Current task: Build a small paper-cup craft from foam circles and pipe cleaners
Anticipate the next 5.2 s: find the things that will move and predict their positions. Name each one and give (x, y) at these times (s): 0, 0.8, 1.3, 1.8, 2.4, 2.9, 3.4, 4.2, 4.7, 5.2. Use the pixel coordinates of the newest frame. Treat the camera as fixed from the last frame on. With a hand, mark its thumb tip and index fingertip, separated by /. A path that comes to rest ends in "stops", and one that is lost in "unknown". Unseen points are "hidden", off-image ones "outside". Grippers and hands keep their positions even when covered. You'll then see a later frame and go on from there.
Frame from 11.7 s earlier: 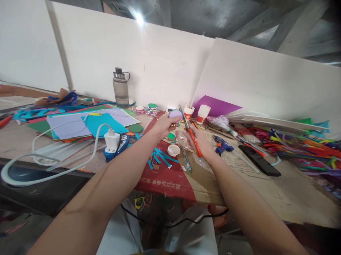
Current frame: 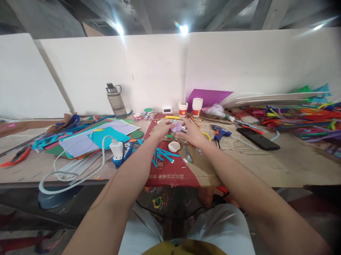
two-sided lavender and green circle: (177, 127) (185, 122) (183, 124) (182, 125) (179, 125) (182, 125) stops
paper cup base with green insert: (169, 134) (169, 134) (169, 134) (166, 127) (174, 130) hidden hidden hidden hidden hidden
left hand: (180, 123)/(176, 126) (166, 128)/(164, 129) (164, 131)/(164, 131) (161, 124)/(161, 123) (173, 124)/(173, 121) (181, 122)/(182, 121) (186, 125)/(185, 122) (182, 121)/(185, 123) (179, 118)/(185, 120) (182, 119)/(187, 120)
right hand: (177, 133)/(179, 119) (186, 121)/(185, 124) (186, 120)/(185, 125) (184, 123)/(183, 124) (181, 125)/(184, 123) (184, 124)/(184, 122) (185, 124)/(187, 121) (183, 125)/(187, 125) (185, 122)/(187, 123) (187, 122)/(188, 118)

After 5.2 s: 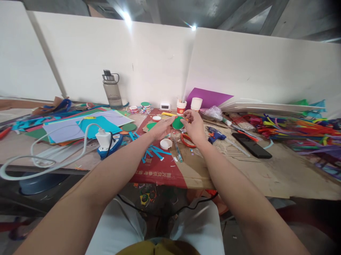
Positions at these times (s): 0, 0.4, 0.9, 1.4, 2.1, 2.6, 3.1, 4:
left hand: (177, 116)/(182, 119) (178, 118)/(182, 121) (179, 117)/(183, 120) (176, 115)/(183, 117) (177, 115)/(181, 117) (176, 116)/(180, 118) (167, 116)/(168, 123) (179, 121)/(179, 120)

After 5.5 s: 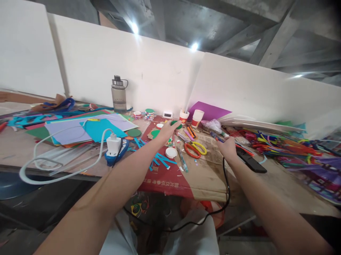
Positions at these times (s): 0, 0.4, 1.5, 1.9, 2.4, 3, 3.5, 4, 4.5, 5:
blue hot glue gun: (219, 137) (210, 119) (209, 119) (207, 122) (202, 124) (196, 127) stops
left hand: (182, 121)/(178, 124) (180, 121)/(176, 123) (176, 121)/(174, 122) (178, 123)/(175, 124) (179, 125)/(176, 125) (182, 129)/(177, 130) (182, 127)/(178, 129) (180, 125)/(176, 127) stops
right hand: (218, 141)/(224, 137) (206, 125)/(209, 124) (204, 129)/(205, 126) (198, 131)/(202, 127) (196, 132)/(195, 125) (195, 134)/(193, 127) stops

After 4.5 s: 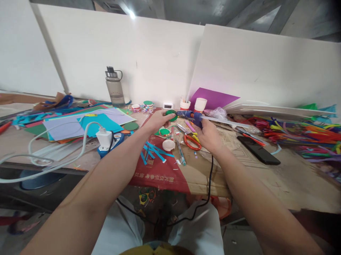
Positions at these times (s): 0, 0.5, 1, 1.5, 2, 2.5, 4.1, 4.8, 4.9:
two-sided lavender and green circle: (171, 115) (171, 114) (171, 115) (173, 118) (171, 116) (169, 113) (173, 117) (180, 122) (181, 123)
blue hot glue gun: (192, 115) (194, 115) (193, 116) (192, 116) (193, 116) (193, 116) (219, 137) stops
left hand: (176, 115)/(173, 119) (177, 114)/(173, 118) (176, 115)/(173, 119) (179, 118)/(175, 121) (177, 116)/(172, 120) (173, 112)/(171, 116) (176, 118)/(175, 119) (184, 121)/(181, 123) (184, 120)/(181, 122)
right hand: (194, 124)/(192, 120) (194, 124)/(193, 119) (194, 124)/(193, 119) (193, 125)/(191, 119) (193, 124)/(191, 120) (193, 124)/(192, 119) (217, 132)/(222, 140) (185, 118)/(184, 119) (186, 119)/(185, 121)

